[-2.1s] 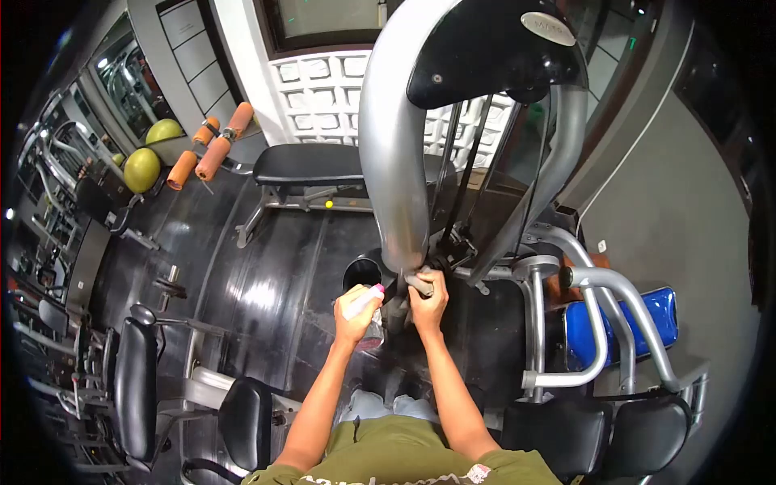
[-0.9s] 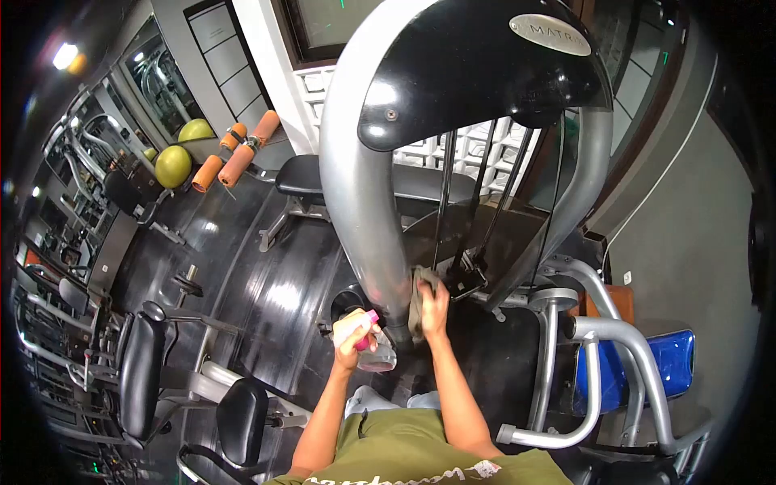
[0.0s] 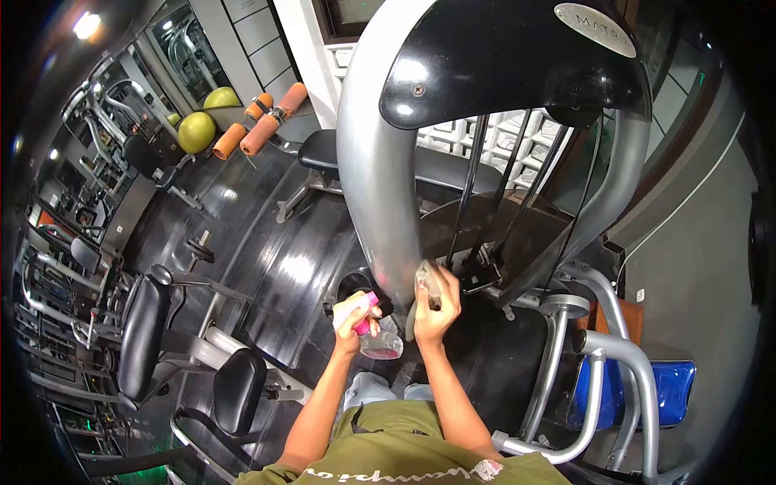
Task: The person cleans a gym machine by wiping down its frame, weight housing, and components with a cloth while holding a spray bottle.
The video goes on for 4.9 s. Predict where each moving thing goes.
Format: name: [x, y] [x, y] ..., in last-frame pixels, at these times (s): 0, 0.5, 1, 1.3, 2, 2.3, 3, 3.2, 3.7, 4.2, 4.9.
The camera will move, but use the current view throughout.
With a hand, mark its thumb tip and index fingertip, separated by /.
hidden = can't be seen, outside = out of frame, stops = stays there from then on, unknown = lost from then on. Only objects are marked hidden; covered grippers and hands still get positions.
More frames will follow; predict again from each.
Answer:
clear spray bottle with pink nozzle: [377, 333] [368, 334] [324, 320] [318, 321] [305, 313] [302, 313] [313, 315] [318, 316] [339, 321] [344, 287] [334, 266]
gray-green cleaning cloth: [424, 286] [408, 306] [395, 306] [388, 277] [379, 251] [400, 299] [420, 291] [429, 222] [436, 260] [438, 251] [421, 252]
left hand: [361, 301]/[375, 311] [353, 300]/[369, 306] [319, 287]/[332, 299] [323, 291]/[333, 301] [321, 285]/[329, 298] [316, 288]/[324, 298] [328, 303]/[331, 307] [331, 298]/[336, 305] [330, 298]/[347, 303] [342, 263]/[354, 270] [345, 227]/[347, 241]
right hand: [421, 279]/[428, 264] [404, 303]/[404, 295] [396, 312]/[385, 290] [393, 285]/[379, 258] [387, 257]/[369, 229] [402, 293]/[400, 279] [416, 279]/[426, 265] [412, 221]/[421, 205] [434, 237]/[433, 237] [429, 237]/[431, 230] [408, 251]/[415, 228]

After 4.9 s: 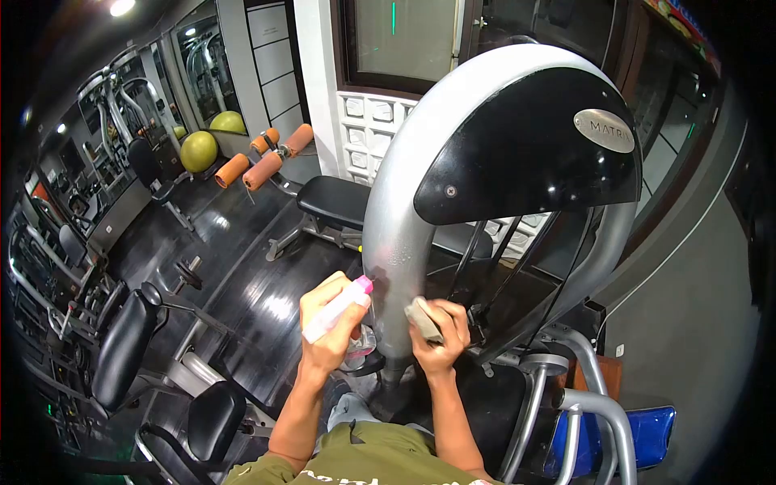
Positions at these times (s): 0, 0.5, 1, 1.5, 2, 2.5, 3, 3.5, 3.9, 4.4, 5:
clear spray bottle with pink nozzle: [352, 331] [333, 351] [330, 341] [311, 293] [318, 286] [317, 293] [324, 291] [307, 268] [309, 254] [342, 272] [366, 286]
gray-green cleaning cloth: [423, 320] [414, 312] [391, 306] [380, 300] [403, 289] [436, 308] [426, 294] [418, 174] [462, 152] [478, 176] [447, 239]
left hand: [365, 297]/[364, 309] [337, 322]/[343, 329] [339, 312]/[345, 321] [324, 267]/[329, 280] [330, 266]/[337, 278] [329, 267]/[338, 281] [334, 267]/[345, 279] [318, 222]/[335, 241] [330, 203]/[344, 226] [364, 217]/[387, 251] [359, 225]/[391, 251]
right hand: [411, 318]/[422, 299] [408, 312]/[409, 295] [391, 314]/[382, 286] [392, 313]/[368, 275] [405, 292]/[403, 262] [438, 282]/[444, 275] [416, 291]/[425, 268] [421, 185]/[420, 156] [461, 157]/[458, 127] [478, 189]/[470, 155] [468, 237]/[448, 218]

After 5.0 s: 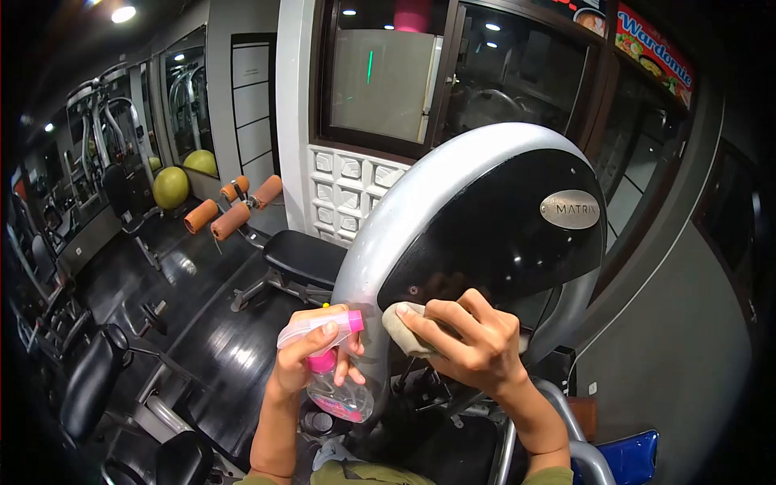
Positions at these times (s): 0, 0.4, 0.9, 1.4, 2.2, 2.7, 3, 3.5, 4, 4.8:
clear spray bottle with pink nozzle: [333, 375] [339, 376] [361, 352] [349, 341] [327, 318] [323, 319] [324, 324] [332, 322] [345, 331] [409, 343]
gray-green cleaning cloth: [410, 330] [446, 299] [528, 298] [492, 289] [410, 242] [387, 224] [498, 155] [504, 182] [536, 198] [497, 280]
left hand: [325, 320]/[356, 340] [335, 316]/[359, 334] [426, 274]/[417, 300] [370, 254]/[384, 292] [343, 255]/[369, 294] [342, 255]/[368, 291] [346, 257]/[371, 292] [340, 250]/[369, 285] [345, 250]/[375, 285] [435, 267]/[434, 297]
right hand: [431, 326]/[411, 313] [453, 304]/[452, 281] [515, 298]/[526, 276] [486, 296]/[493, 274] [421, 251]/[418, 219] [399, 235]/[403, 214] [484, 154]/[499, 145] [494, 182]/[506, 167] [523, 201]/[530, 182] [493, 284]/[501, 259]

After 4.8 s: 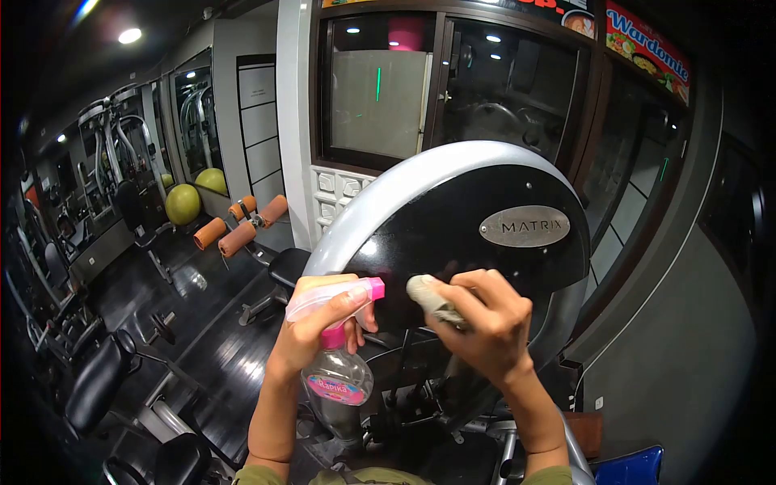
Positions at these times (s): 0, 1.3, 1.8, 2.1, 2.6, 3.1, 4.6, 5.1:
clear spray bottle with pink nozzle: [336, 355] [351, 359] [354, 360] [399, 347] [377, 319] [362, 315] [324, 277] [329, 280]
gray-green cleaning cloth: [435, 302] [527, 298] [521, 296] [532, 292] [492, 263] [508, 251] [467, 180] [441, 153]
left hand: [356, 289]/[368, 316] [348, 294]/[363, 311] [371, 294]/[375, 316] [462, 259]/[445, 291] [389, 239]/[406, 249] [357, 232]/[381, 242] [347, 184]/[372, 225] [333, 182]/[365, 221]
right hand: [436, 305]/[437, 282] [512, 300]/[526, 283] [508, 296]/[519, 277] [518, 288]/[528, 276] [485, 270]/[497, 254] [498, 252]/[506, 239] [449, 182]/[457, 165] [433, 163]/[433, 153]

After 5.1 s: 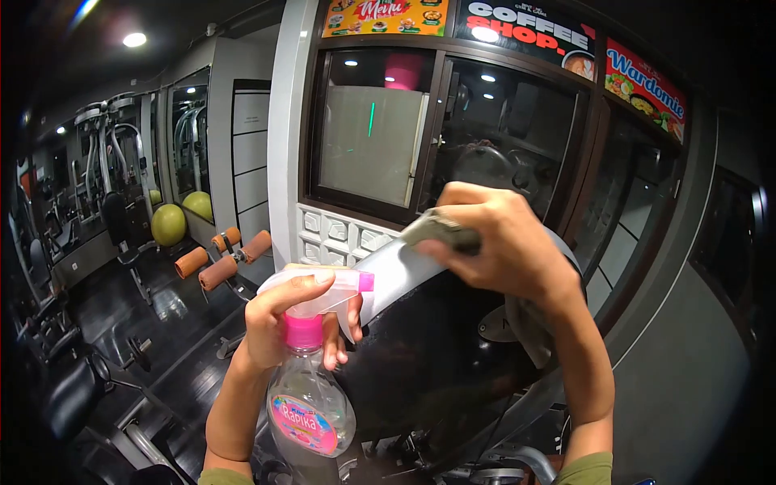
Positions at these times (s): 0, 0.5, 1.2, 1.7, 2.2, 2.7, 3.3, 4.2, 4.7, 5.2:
clear spray bottle with pink nozzle: [308, 382] [315, 378] [327, 375] [378, 410] [375, 423] [405, 441] [442, 452] [450, 454] [477, 456] [489, 445]
gray-green cleaning cloth: [441, 233] [492, 218] [486, 273] [483, 311] [492, 337] [498, 356] [512, 376] [483, 405] [546, 380] [540, 360]
left hand: [313, 270]/[350, 313] [320, 267]/[355, 308] [346, 261]/[367, 306] [436, 327]/[433, 344] [439, 355]/[430, 371] [459, 381]/[438, 394] [487, 404]/[460, 408] [486, 395]/[463, 401] [532, 392]/[507, 401] [541, 378]/[512, 388]
right hand: [431, 245]/[432, 232] [479, 231]/[479, 217] [478, 278]/[488, 259] [478, 315]/[482, 291] [480, 343]/[484, 317] [490, 361]/[494, 338] [500, 379]/[514, 354] [474, 407]/[489, 385] [534, 374]/[547, 358] [528, 363]/[541, 347]

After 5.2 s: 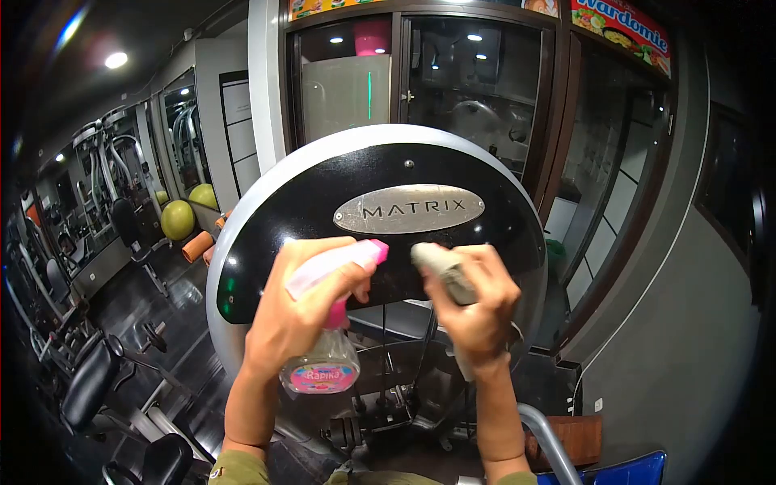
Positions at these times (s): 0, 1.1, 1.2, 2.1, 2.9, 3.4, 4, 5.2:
clear spray bottle with pink nozzle: [325, 336] [268, 271] [262, 259] [241, 253] [246, 266] [230, 256] [234, 235] [247, 235]
gray-green cleaning cloth: [444, 270] [395, 216] [421, 214] [379, 182] [425, 233] [429, 172] [379, 137] [402, 142]
left hand: [371, 259]/[368, 282] [290, 174]/[311, 216] [284, 158]/[306, 202] [264, 154]/[287, 199] [264, 170]/[283, 211] [261, 161]/[286, 204] [279, 148]/[297, 189] [276, 147]/[290, 196]
right hand: [431, 274]/[441, 254] [396, 216]/[393, 193] [414, 224]/[411, 200] [368, 186]/[377, 172] [406, 238]/[417, 219] [411, 164]/[430, 158] [363, 144]/[376, 132] [389, 147]/[397, 134]

